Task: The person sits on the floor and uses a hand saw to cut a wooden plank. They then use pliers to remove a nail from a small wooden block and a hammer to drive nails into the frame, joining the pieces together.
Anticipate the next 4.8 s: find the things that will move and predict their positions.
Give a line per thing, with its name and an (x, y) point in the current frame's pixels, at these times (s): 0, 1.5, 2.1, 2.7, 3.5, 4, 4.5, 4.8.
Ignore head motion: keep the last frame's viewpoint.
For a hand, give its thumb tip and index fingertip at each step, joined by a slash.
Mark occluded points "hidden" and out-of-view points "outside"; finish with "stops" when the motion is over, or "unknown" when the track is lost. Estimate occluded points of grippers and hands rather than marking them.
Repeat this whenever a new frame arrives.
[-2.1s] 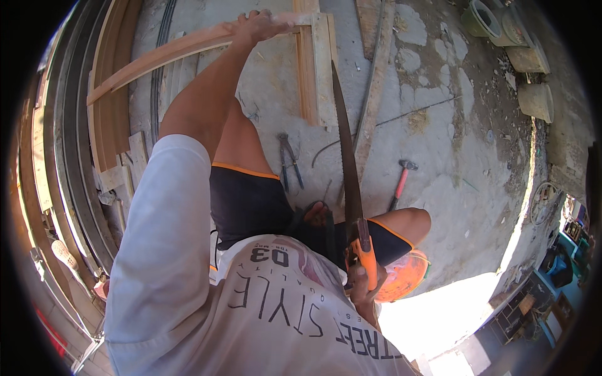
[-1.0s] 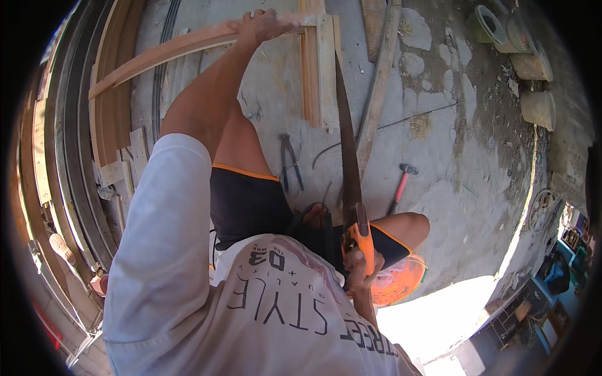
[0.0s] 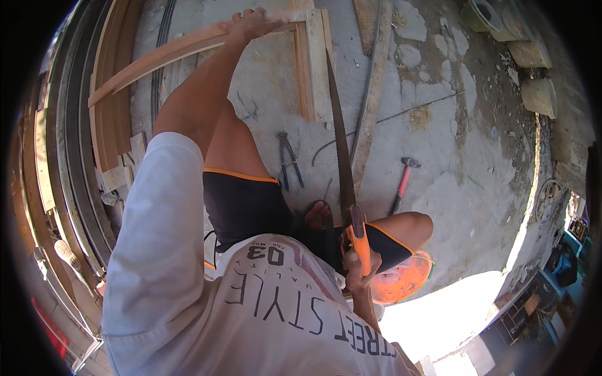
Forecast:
hand saw with orange handle: (346, 183) (339, 137) (343, 144) (346, 188) (342, 129) (341, 143) (343, 157) (347, 193)
left hand: (283, 25)/(259, 12) (280, 26)/(254, 14) (281, 23)/(256, 13) (271, 25)/(248, 16) stops
right hand: (355, 242)/(348, 248) (341, 196)/(334, 196) (355, 208)/(351, 217) (348, 253)/(349, 248) (348, 194)/(347, 200) (350, 212)/(347, 214) (350, 221)/(346, 215) (351, 263)/(349, 258)

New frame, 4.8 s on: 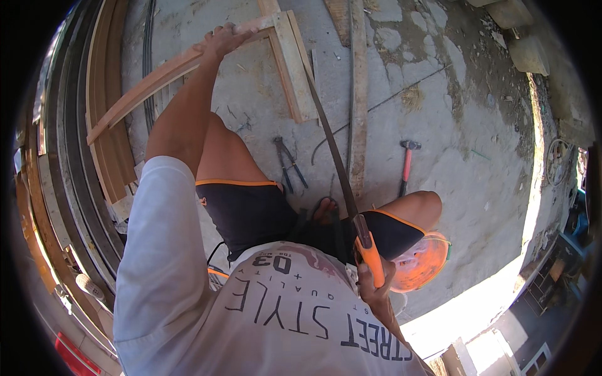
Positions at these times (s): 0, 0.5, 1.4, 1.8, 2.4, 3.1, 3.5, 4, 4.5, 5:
hand saw with orange handle: (346, 188) (346, 187) (334, 152) (330, 130) (334, 138) (347, 210) (341, 210) (338, 204) (324, 171) (320, 157)
left hand: (255, 34)/(231, 26) (257, 32)/(233, 27) (257, 32)/(232, 25) (261, 35)/(236, 27) (259, 36)/(234, 29) (249, 32)/(226, 27) (241, 30)/(220, 24) (239, 28)/(219, 23) (242, 29)/(220, 24) (248, 31)/(226, 23)
right hand: (358, 256)/(357, 252) (360, 254)/(356, 246) (348, 222)/(347, 222) (340, 188)/(337, 189) (350, 204)/(348, 210) (361, 276)/(361, 260) (352, 272)/(353, 263) (351, 272)/(351, 263) (338, 239)/(341, 236) (347, 233)/(347, 229)

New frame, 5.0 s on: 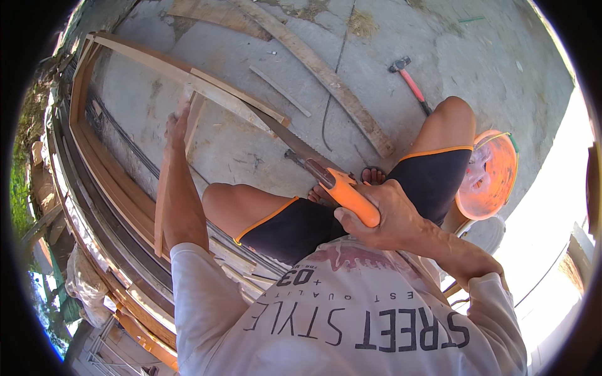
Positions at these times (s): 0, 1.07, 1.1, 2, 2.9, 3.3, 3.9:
hand saw with orange handle: (303, 152) (317, 168) (332, 176) (355, 191) (289, 72) (292, 88) (305, 109)
left hand: (187, 106)/(173, 113) (181, 111)/(169, 118) (182, 110)/(171, 117) (182, 109)/(170, 116) (178, 117)/(172, 125) (177, 119)/(170, 128) (181, 112)/(169, 118)
right hand: (357, 210)/(360, 203) (373, 224)/(374, 218) (381, 232)/(382, 225) (387, 247)/(387, 235) (308, 132)/(317, 122) (320, 156)/(325, 140) (317, 179)/(315, 166)

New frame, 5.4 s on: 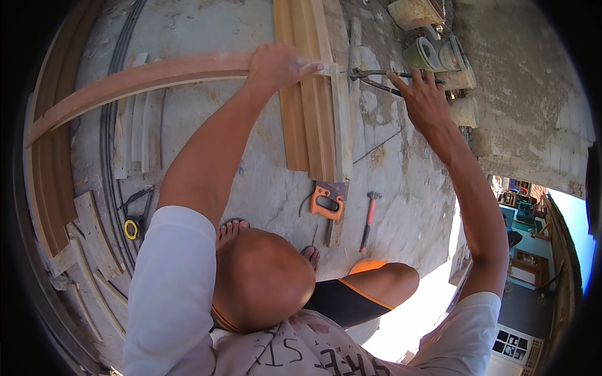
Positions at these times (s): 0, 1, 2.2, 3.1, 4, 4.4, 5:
pliers with blue handles: (384, 80) (369, 74) (443, 143) (284, 205) (265, 207) (269, 210) (269, 210)
small pale wooden block: (342, 122) (342, 122) (372, 132) (254, 169) (243, 166) (246, 167) (247, 169)
left hand: (320, 69)/(282, 69) (318, 68)/(283, 66) (406, 142)/(392, 119) (262, 139)/(270, 165) (247, 134)/(262, 168) (251, 142)/(264, 173) (253, 143)/(267, 175)
right hand: (413, 93)/(392, 75) (404, 76)/(397, 69) (470, 171)/(476, 161) (279, 238)/(275, 238) (258, 227)/(251, 215) (266, 235)/(259, 225) (266, 236)/(259, 229)

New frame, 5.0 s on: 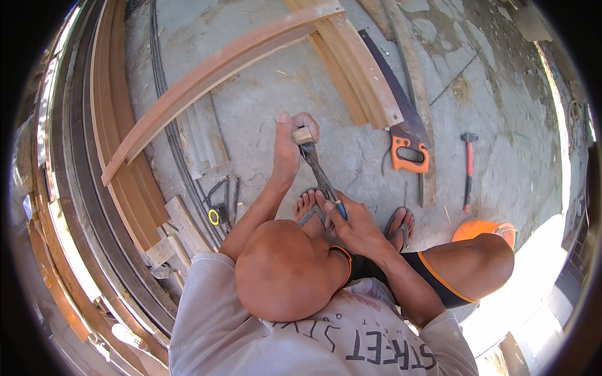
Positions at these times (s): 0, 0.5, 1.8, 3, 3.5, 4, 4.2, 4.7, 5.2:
pliers with blue handles: (319, 175) (319, 177) (320, 182) (326, 182) (322, 177) (323, 175) (320, 175) (348, 179) (337, 189)
small pale wooden block: (302, 137) (303, 139) (304, 143) (309, 146) (302, 141) (304, 146) (300, 141) (275, 167) (297, 183)
left hand: (279, 111)/(312, 138) (279, 115)/(312, 143) (282, 120)/(313, 145) (290, 121)/(316, 148) (281, 118)/(310, 143) (281, 119)/(310, 146) (279, 118)/(310, 144) (236, 161)/(246, 158) (296, 191)/(290, 181)
right hand: (329, 203)/(326, 197) (325, 203)/(320, 199) (326, 207)/(323, 197) (336, 211)/(335, 193) (334, 204)/(331, 179) (332, 190)/(326, 166) (331, 199)/(327, 172) (361, 198)/(360, 177) (337, 202)/(335, 201)

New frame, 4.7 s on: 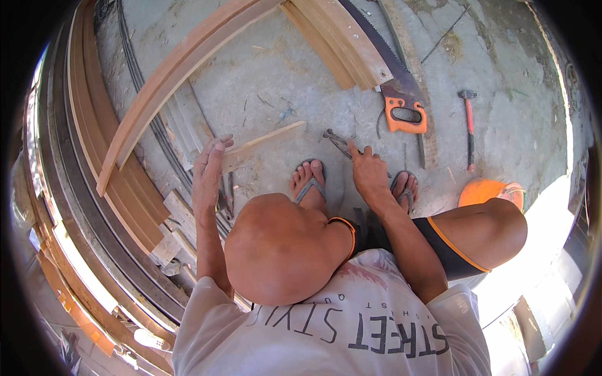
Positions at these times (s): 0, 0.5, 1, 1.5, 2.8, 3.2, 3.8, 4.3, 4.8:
pliers with blue handles: (342, 146) (332, 157) (321, 149) (323, 150) (295, 154) stops
small pale wooden block: (263, 144) (292, 157) (282, 125) (287, 119) (260, 127) stops
left hand: (219, 145)/(230, 140) (290, 166)/(282, 156) (280, 142)/(274, 129) (285, 132)/(279, 119) (235, 113)/(271, 122) (241, 110)/(275, 123) (242, 114)/(276, 126) stops
right hand: (358, 164)/(354, 142) (334, 171)/(331, 171) (334, 182)/(321, 172) (338, 187)/(321, 173) (303, 179)/(297, 166) (309, 175)/(300, 153) (305, 178)/(296, 155) (310, 177)/(304, 152) (307, 175)/(298, 147)

